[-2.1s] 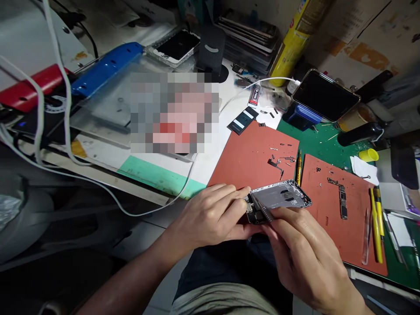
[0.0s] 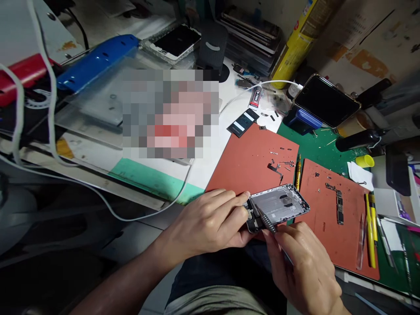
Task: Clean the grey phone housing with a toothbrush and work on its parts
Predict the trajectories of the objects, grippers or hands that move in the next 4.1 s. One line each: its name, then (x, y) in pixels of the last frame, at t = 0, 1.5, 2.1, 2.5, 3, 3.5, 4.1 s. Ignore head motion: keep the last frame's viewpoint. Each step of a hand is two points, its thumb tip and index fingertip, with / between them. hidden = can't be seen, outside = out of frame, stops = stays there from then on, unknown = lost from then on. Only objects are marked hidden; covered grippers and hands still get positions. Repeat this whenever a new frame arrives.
silver precision screwdriver with red cap: (270, 226) (262, 225) (265, 224) (264, 223) (263, 221) (265, 222) (290, 242)
left hand: (254, 226)/(241, 219) (241, 213)/(244, 215) (242, 213)/(245, 213) (241, 213)/(244, 213) (241, 214)/(241, 216) (241, 214)/(241, 217) (240, 212)/(247, 211)
right hand: (270, 237)/(270, 236) (263, 239)/(258, 241) (268, 234)/(263, 236) (267, 234)/(261, 234) (267, 232)/(262, 230) (267, 229)/(264, 228) (289, 229)/(290, 231)

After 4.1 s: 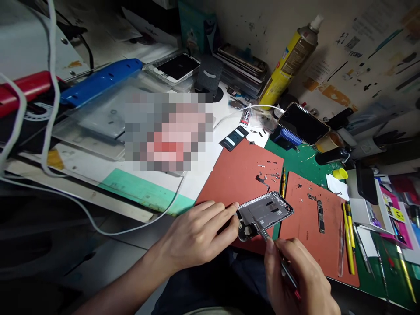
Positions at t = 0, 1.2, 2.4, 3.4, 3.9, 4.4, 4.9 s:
grey phone housing: (262, 214) (262, 215) (262, 214) (254, 219) (249, 230) (253, 228) (249, 231)
silver precision screwdriver with red cap: (273, 249) (271, 237) (269, 235) (342, 256) (363, 242) (271, 162) (267, 163)
left hand: (229, 223)/(235, 222) (230, 223)/(233, 224) (231, 223)/(234, 224) (221, 223)/(228, 227) (209, 231)/(224, 233) (216, 230)/(231, 230) (217, 231)/(233, 228)
right hand: (273, 236)/(272, 237) (269, 233)/(274, 231) (267, 231)/(266, 231) (333, 259)/(348, 257) (346, 239)/(335, 247) (267, 163)/(265, 169) (264, 164)/(264, 169)

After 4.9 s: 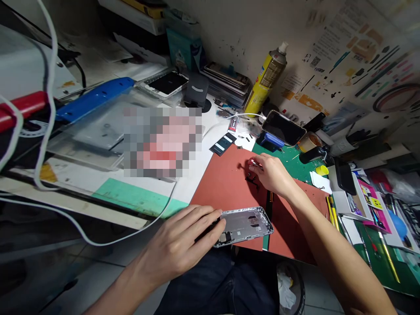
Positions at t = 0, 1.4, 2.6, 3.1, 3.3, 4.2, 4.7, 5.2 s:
grey phone housing: (241, 226) (233, 233) (237, 230) (236, 236) (235, 235) (241, 227) stops
silver precision screwdriver with red cap: (255, 164) (247, 209) (250, 206) (243, 224) (243, 226) (331, 227) (316, 194) (275, 167)
left hand: (211, 229)/(225, 225) (205, 230)/(230, 220) (209, 227)/(233, 217) (209, 225)/(231, 220) (209, 225)/(231, 220) (212, 229)/(231, 220) (228, 239)/(233, 223) (228, 239)/(232, 223)
right hand: (252, 166)/(253, 170) (249, 208)/(246, 220) (243, 204)/(247, 217) (248, 212)/(245, 214) (249, 213)/(245, 214) (332, 225)/(314, 220) (302, 189)/(313, 187) (272, 166)/(283, 159)

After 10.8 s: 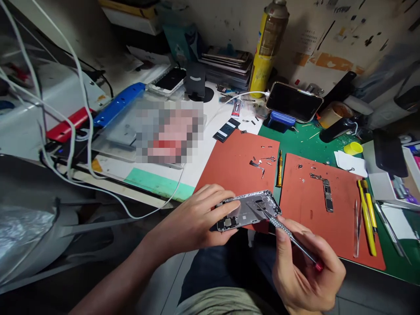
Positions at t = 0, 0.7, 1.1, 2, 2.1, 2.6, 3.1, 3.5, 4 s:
silver precision screwdriver with red cap: (289, 234) (265, 223) (264, 224) (260, 223) (260, 223) (258, 222) (260, 222) stops
left hand: (233, 223)/(241, 210) (234, 223)/(242, 204) (233, 222)/(242, 204) (236, 223)/(242, 204) (235, 223)/(242, 205) (233, 223)/(242, 206) (230, 223)/(242, 205) (233, 221)/(245, 202) (231, 220)/(246, 202)
right hand: (274, 234)/(308, 234) (259, 227)/(275, 223) (261, 223)/(271, 221) (261, 222)/(261, 224) (258, 223)/(260, 224) (257, 224)/(260, 225) (258, 222)/(261, 223) (257, 220)/(260, 222) (263, 217)/(270, 215)

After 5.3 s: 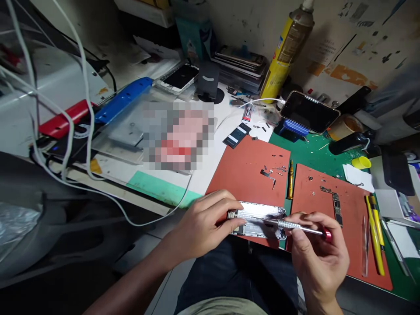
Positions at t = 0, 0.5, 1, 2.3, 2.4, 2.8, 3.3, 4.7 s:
grey phone housing: (257, 220) (258, 218) (257, 217) (257, 223) (259, 224) (263, 224) (267, 225) (268, 223)
silver precision screwdriver with red cap: (291, 226) (282, 229) (280, 228) (289, 223) (299, 224) (279, 255) (273, 247) (272, 245)
left hand: (242, 217)/(243, 212) (241, 219)/(242, 220) (241, 219)/(241, 221) (241, 242)/(252, 212) (241, 239)/(252, 213) (250, 237)/(250, 223) (257, 240)/(249, 229) (253, 236)/(245, 231)
right hand: (296, 229)/(309, 219) (285, 235)/(295, 229) (284, 236)/(294, 230) (292, 228)/(305, 224) (298, 230)/(314, 228) (274, 257)/(287, 271) (266, 246)/(278, 254) (268, 243)/(274, 252)

